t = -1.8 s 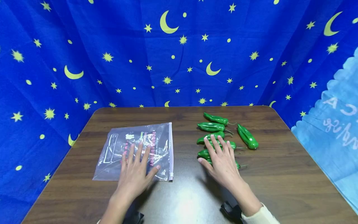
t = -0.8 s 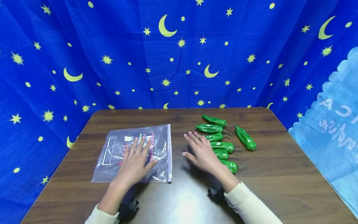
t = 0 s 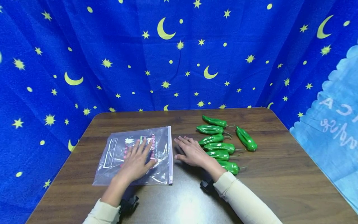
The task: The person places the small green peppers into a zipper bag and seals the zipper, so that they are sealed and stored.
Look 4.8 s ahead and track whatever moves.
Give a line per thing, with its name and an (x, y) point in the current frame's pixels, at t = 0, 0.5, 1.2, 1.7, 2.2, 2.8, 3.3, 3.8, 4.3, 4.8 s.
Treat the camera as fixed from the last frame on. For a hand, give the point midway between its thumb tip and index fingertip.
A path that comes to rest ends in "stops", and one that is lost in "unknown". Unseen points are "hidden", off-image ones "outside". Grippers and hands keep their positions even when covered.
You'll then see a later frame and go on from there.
right hand: (174, 148) (171, 151) (170, 152) (169, 152) (168, 152) (166, 152) stops

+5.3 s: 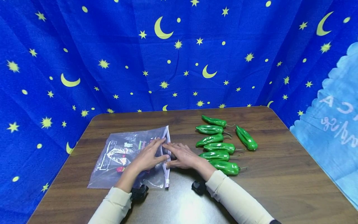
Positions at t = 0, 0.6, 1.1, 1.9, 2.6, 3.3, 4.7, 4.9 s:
left hand: (165, 147) (160, 148) (156, 150) (152, 150) (152, 150) (151, 148) stops
right hand: (162, 155) (164, 160) (164, 160) (164, 160) (164, 158) (165, 159) (169, 156) (173, 156)

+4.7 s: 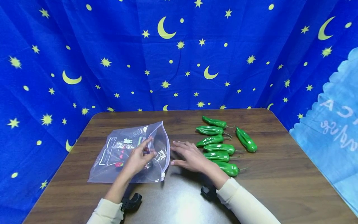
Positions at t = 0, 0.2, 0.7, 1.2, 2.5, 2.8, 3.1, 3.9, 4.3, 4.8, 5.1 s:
green pepper: (223, 167) (223, 167) (223, 167) (223, 167) (222, 169) (222, 169) (221, 169) (221, 170) (221, 169) (219, 165) (217, 162)
right hand: (170, 155) (173, 155) (188, 154) (206, 154) (228, 167) (229, 169) (229, 170) (229, 171) (229, 170) (228, 167) (226, 164)

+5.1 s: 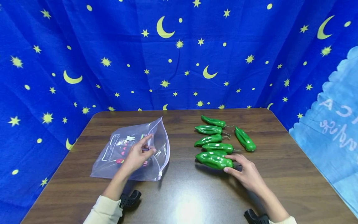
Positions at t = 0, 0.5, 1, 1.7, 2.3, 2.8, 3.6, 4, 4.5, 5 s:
green pepper: (214, 161) (208, 156) (198, 150) (186, 147) (177, 146) (173, 145) (169, 145) (166, 146) (162, 147) (160, 147)
right hand: (224, 163) (216, 158) (206, 152) (194, 147) (184, 146) (179, 144) (174, 144) (171, 145) (167, 146) (164, 147)

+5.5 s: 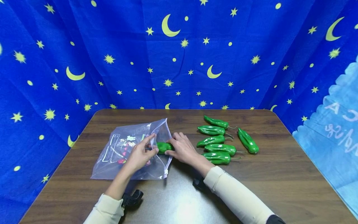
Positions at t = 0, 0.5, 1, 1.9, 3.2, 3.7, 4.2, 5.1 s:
right hand: (165, 148) (161, 149) (159, 149) (168, 149) (193, 148) (205, 150) (214, 153) (219, 159)

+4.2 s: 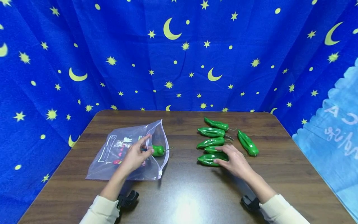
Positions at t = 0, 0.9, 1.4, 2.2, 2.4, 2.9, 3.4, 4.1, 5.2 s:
green pepper: (213, 160) (214, 161) (214, 161) (215, 161) (214, 160) (207, 154) (195, 153) (186, 154) (182, 152)
right hand: (214, 155) (219, 160) (222, 162) (224, 162) (223, 160) (215, 155) (204, 153) (194, 153) (190, 151)

